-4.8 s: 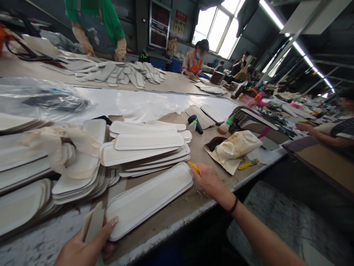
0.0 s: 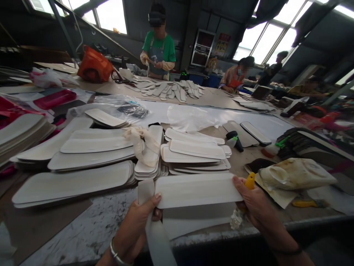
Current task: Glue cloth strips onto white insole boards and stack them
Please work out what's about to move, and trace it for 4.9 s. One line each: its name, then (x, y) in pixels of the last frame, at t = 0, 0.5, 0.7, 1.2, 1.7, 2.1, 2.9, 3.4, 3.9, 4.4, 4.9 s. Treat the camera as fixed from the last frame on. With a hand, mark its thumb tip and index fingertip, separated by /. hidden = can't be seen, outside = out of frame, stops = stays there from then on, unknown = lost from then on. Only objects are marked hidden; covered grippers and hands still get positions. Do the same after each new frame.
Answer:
yellow-handled glue brush: (248, 185) (236, 147) (242, 160) (252, 206) (200, 198) (200, 197) (240, 184) (232, 193) (209, 197) (204, 203) (240, 190)
bundle of cloth strips: (148, 207) (144, 201) (152, 210) (159, 209) (156, 201) stops
white insole board: (198, 190) (198, 150) stops
white insole board: (199, 220) (199, 220) (198, 211) (199, 204) (193, 195) (191, 193) (192, 198) (191, 195) (190, 191) stops
left hand: (167, 192)/(159, 201) (162, 198)/(154, 201) (165, 211)/(160, 215) (174, 209)/(165, 227) (171, 202)/(166, 218) (169, 203)/(164, 219) (166, 202)/(161, 221) (168, 200)/(163, 220) (168, 199)/(165, 216) stops
right hand: (232, 176)/(234, 185) (228, 143)/(234, 151) (233, 157)/(238, 166) (254, 191)/(236, 196) (197, 192)/(196, 196) (196, 191)/(196, 195) (230, 181)/(230, 183) (223, 193)/(220, 191) (200, 192)/(200, 196) (198, 196)/(196, 199) (231, 184)/(230, 185)

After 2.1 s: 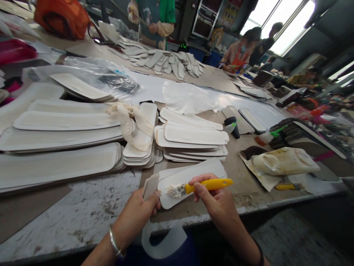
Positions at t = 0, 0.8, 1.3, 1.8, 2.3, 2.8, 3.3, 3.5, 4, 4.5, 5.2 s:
yellow-handled glue brush: (200, 186) (242, 173) (233, 183) (210, 187) (204, 193) (241, 179) (229, 194) (231, 186) (241, 196) (191, 201) (227, 191)
bundle of cloth strips: (151, 188) (148, 188) (149, 186) (149, 186) (149, 186) (149, 187) (150, 188) (150, 189) (136, 194) (156, 220) (139, 207)
white insole board: (191, 183) (190, 187) (191, 185) (191, 182) (189, 181) (192, 182) (197, 187) (200, 190) (197, 200) stops
translucent white cloth strip: hidden hidden hidden hidden hidden hidden hidden hidden hidden (172, 212) (203, 221)
right hand: (197, 181)/(195, 184) (232, 169)/(230, 171) (224, 182)/(221, 180) (201, 182)/(199, 184) (198, 185)/(195, 188) (233, 173)/(230, 173) (221, 190)/(216, 187) (221, 184)/(217, 181) (234, 185)/(223, 195) (174, 205)/(180, 210) (211, 194)/(212, 198)

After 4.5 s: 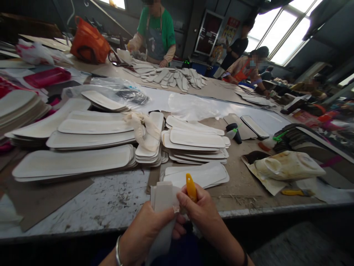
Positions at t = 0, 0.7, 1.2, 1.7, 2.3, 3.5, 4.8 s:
yellow-handled glue brush: (191, 190) (224, 184) (198, 189) (176, 174) (178, 179) (215, 173) (234, 184)
bundle of cloth strips: (163, 203) (148, 197) (152, 178) (152, 176) (155, 175) hidden (145, 183)
white insole board: (198, 178) (198, 178) (186, 169) (184, 163) (191, 165) (192, 181) (200, 186)
translucent white cloth strip: (176, 198) (203, 209) (191, 204) (188, 190) (190, 193) (184, 185) (187, 188)
left hand: (184, 205)/(183, 206) (166, 193)/(162, 199) (164, 181)/(161, 185) (162, 178)/(159, 187) (165, 178)/(160, 185) unknown
right hand: (177, 190)/(182, 198) (209, 185)/(212, 192) (191, 195)/(198, 201) (173, 179)/(178, 181) (181, 186)/(184, 186) (214, 176)/(216, 179) (224, 182)/(220, 184)

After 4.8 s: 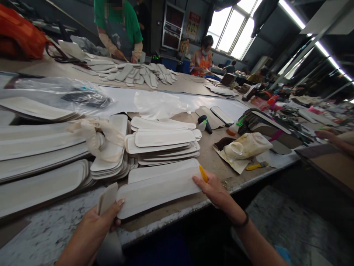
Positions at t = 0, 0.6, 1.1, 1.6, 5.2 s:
bundle of cloth strips: (108, 201) (105, 204) (105, 204) (103, 204) (126, 193)
white insole board: (159, 192) (159, 196) (158, 197) (161, 192) (162, 136)
white insole board: (161, 171) (161, 171) (161, 171) (161, 171) (170, 182)
translucent white cloth strip: (159, 192) (159, 196) (158, 197) (161, 192) (162, 136)
left hand: (125, 197)/(120, 206) (125, 201)/(118, 214) (125, 201)/(112, 224) (127, 201)/(116, 217) (139, 193)/(135, 211)
right hand: (194, 176)/(193, 178) (196, 179)/(194, 184) (194, 179)/(194, 185) (198, 174)/(201, 187) unknown

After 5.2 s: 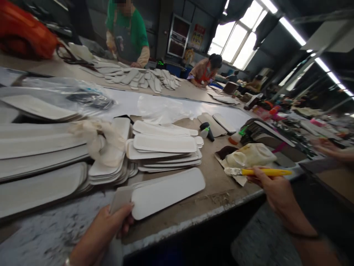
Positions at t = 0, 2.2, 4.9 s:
white insole board: (169, 192) hidden (170, 180)

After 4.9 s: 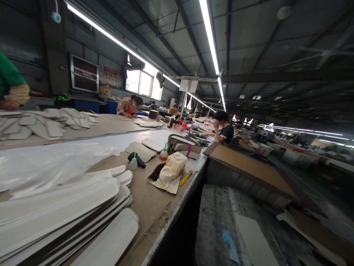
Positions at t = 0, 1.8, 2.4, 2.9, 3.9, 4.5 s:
yellow-handled glue brush: hidden outside outside outside (128, 220) (122, 225)
white insole board: (111, 241) (111, 241) (116, 253) (116, 264) outside outside

